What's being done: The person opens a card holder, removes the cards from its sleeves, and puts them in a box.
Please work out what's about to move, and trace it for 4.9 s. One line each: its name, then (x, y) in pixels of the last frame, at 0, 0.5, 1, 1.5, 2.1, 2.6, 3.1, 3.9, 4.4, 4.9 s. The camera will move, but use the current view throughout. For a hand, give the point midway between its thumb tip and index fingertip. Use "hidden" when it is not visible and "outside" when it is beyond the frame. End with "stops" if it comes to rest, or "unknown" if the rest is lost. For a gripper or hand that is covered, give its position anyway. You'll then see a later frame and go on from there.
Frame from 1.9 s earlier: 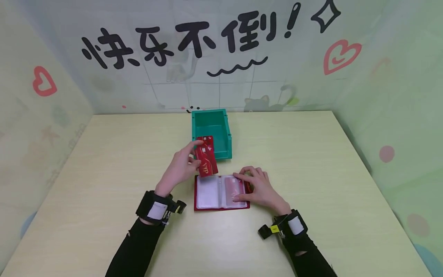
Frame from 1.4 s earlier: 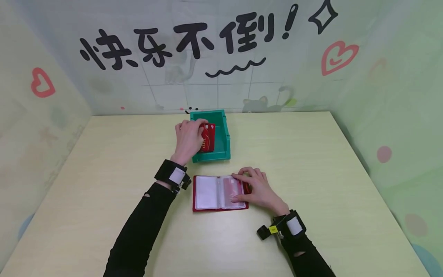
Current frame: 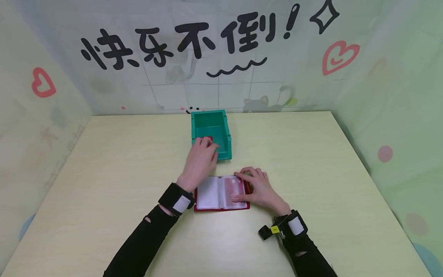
red VIP card: hidden hidden (234, 191) (234, 191) (234, 191) (233, 192) (231, 191) (221, 191) (214, 189) (208, 154)
left hand: (216, 152) (222, 178) (217, 169) (215, 185) (219, 185) (218, 187) (220, 189) (215, 181) (211, 177) (203, 151)

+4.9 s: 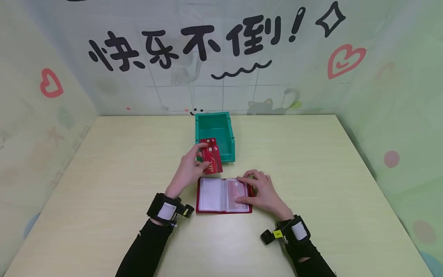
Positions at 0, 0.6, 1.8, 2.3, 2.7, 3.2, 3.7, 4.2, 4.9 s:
red VIP card: (211, 156) (213, 139) (211, 146) (213, 147) (209, 145) stops
left hand: (207, 153) (210, 130) (205, 140) (210, 142) (219, 155) (225, 177) (217, 184) (220, 185) (216, 185)

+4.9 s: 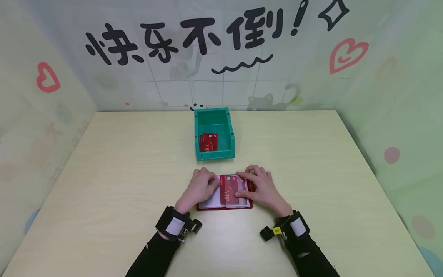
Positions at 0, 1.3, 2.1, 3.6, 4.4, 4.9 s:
red VIP card: (230, 189) (211, 137) (214, 142) (210, 141) stops
left hand: (217, 181) (209, 128) (209, 137) (221, 181) (220, 183) (217, 184)

